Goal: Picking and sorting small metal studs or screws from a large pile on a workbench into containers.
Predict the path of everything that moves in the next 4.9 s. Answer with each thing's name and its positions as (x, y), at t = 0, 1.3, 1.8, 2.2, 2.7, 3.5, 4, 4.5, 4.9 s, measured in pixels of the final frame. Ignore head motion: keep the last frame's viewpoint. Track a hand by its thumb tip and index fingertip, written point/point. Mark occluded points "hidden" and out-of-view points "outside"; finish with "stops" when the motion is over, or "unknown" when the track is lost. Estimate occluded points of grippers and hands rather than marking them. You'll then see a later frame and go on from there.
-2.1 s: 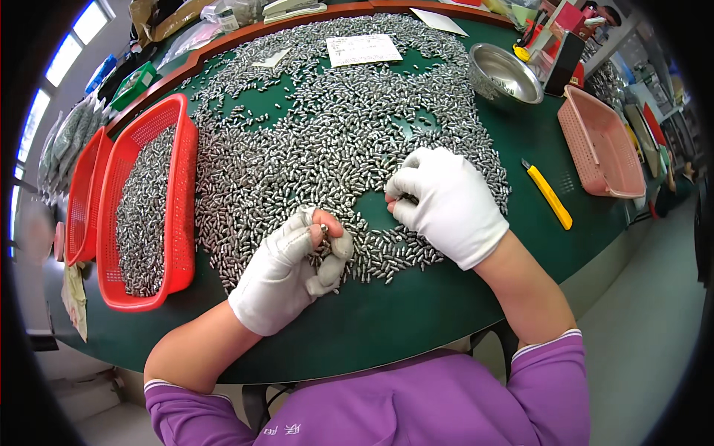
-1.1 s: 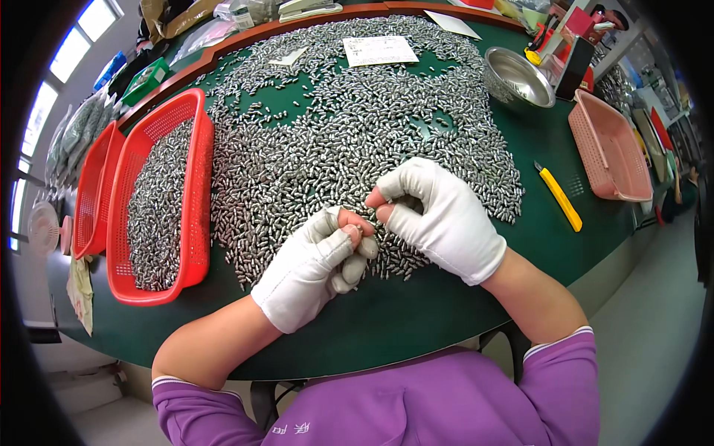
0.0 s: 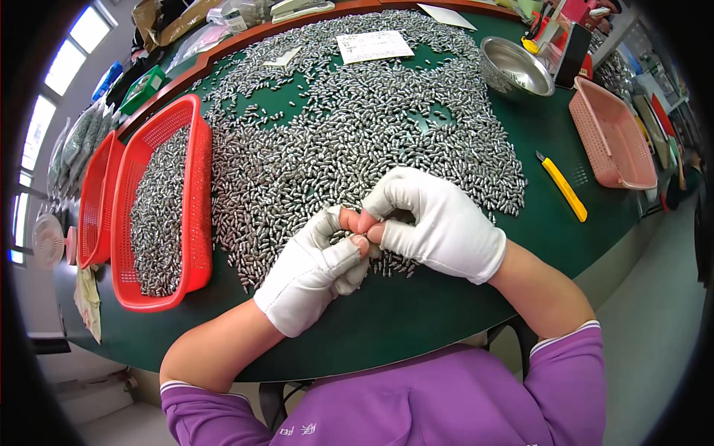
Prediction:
left hand: (360, 236)/(361, 228) (360, 232)/(360, 225) (357, 225)/(364, 230) (343, 215)/(360, 227) (353, 230)/(357, 228) (356, 229)/(363, 230) (342, 211)/(360, 228) (359, 232)/(359, 224) (360, 231)/(361, 231)
right hand: (372, 233)/(371, 223) (378, 225)/(376, 213) (385, 202)/(382, 194) (395, 211)/(398, 207) (389, 212)/(394, 203) (385, 212)/(381, 200) (390, 216)/(388, 205) (375, 223)/(372, 215) (388, 204)/(379, 192)

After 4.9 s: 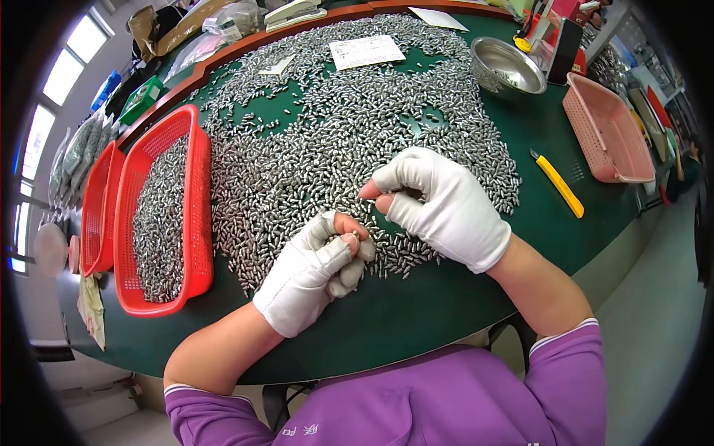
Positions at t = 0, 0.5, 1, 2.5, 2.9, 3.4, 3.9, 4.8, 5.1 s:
small silver metal stud: hidden hidden hidden (363, 229) (356, 233) (348, 232) hidden hidden hidden
left hand: (355, 235)/(356, 235) (337, 220)/(356, 228) (356, 234)/(357, 234) (355, 236)/(357, 230) (352, 234)/(358, 233) (344, 227)/(356, 232) (353, 233)/(357, 236) (346, 228)/(356, 240) (337, 221)/(352, 234)
right hand: (382, 208)/(372, 196) (400, 206)/(395, 201) (379, 227)/(371, 214) (374, 222)/(377, 216) (377, 202)/(373, 194) (403, 186)/(401, 179) (385, 217)/(386, 207) (403, 177)/(399, 167) (408, 202)/(416, 195)

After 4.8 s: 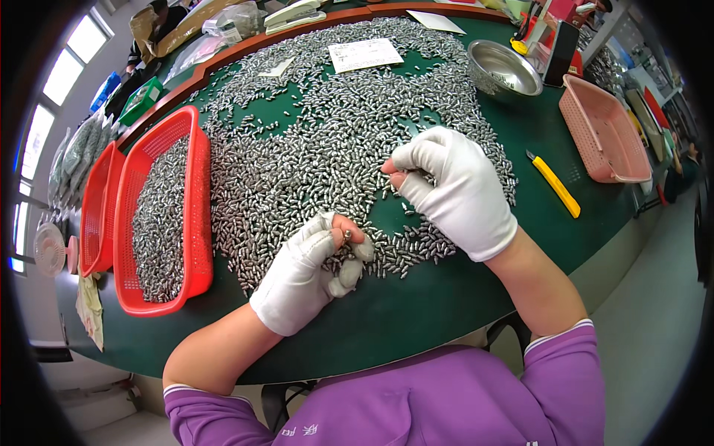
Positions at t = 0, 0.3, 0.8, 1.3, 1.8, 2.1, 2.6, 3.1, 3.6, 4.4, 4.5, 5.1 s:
left hand: (344, 227)/(353, 239) (335, 220)/(350, 233) (351, 234)/(356, 230) (356, 242)/(361, 230) (350, 245)/(362, 233) (355, 246)/(363, 235) (355, 242)/(357, 235) (356, 242)/(360, 237) (344, 228)/(361, 233) (354, 236)/(357, 234) (357, 242)/(358, 236) (343, 225)/(361, 237)
right hand: (400, 178)/(396, 168) (405, 202)/(413, 195) (391, 205)/(395, 197) (365, 229)/(361, 218) (368, 244)/(359, 232) (370, 241)/(364, 227) (371, 242)/(362, 226) (369, 232)/(364, 220) (390, 177)/(385, 167) (382, 221)/(384, 209) (371, 241)/(369, 225) (381, 200)/(378, 190)

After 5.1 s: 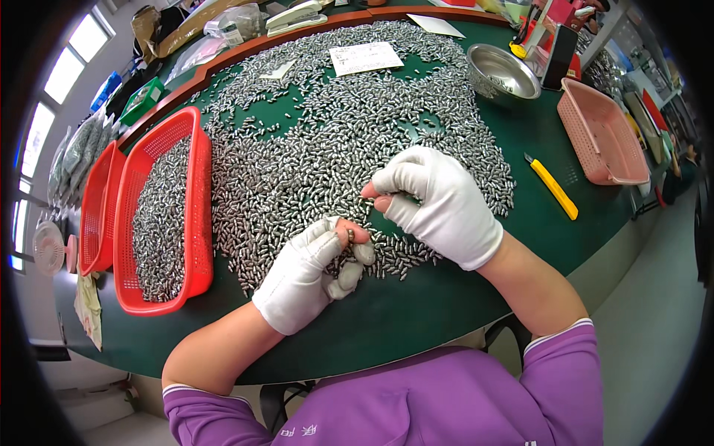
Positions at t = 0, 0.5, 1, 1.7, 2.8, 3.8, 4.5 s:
right hand: (381, 202)/(378, 192) (401, 198)/(404, 190) (373, 233)/(370, 218) (386, 205)/(381, 198) (380, 202)/(378, 194) (379, 211)/(381, 202) (374, 210)/(367, 199)

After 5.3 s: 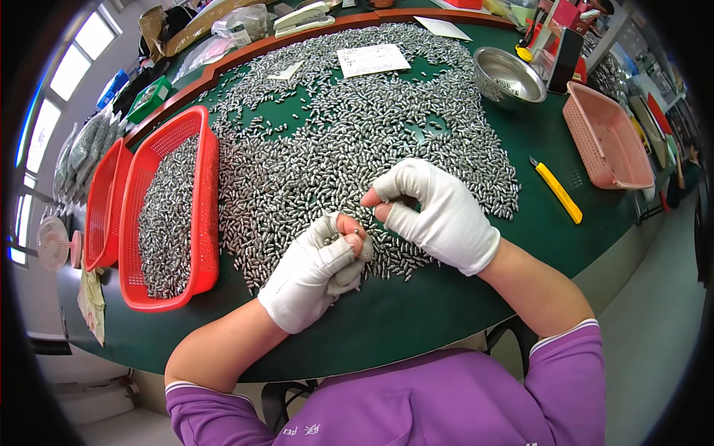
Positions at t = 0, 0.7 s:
left hand: (356, 233)/(355, 236) (318, 185)/(326, 193)
right hand: (380, 210)/(373, 202) (373, 217)/(338, 205)

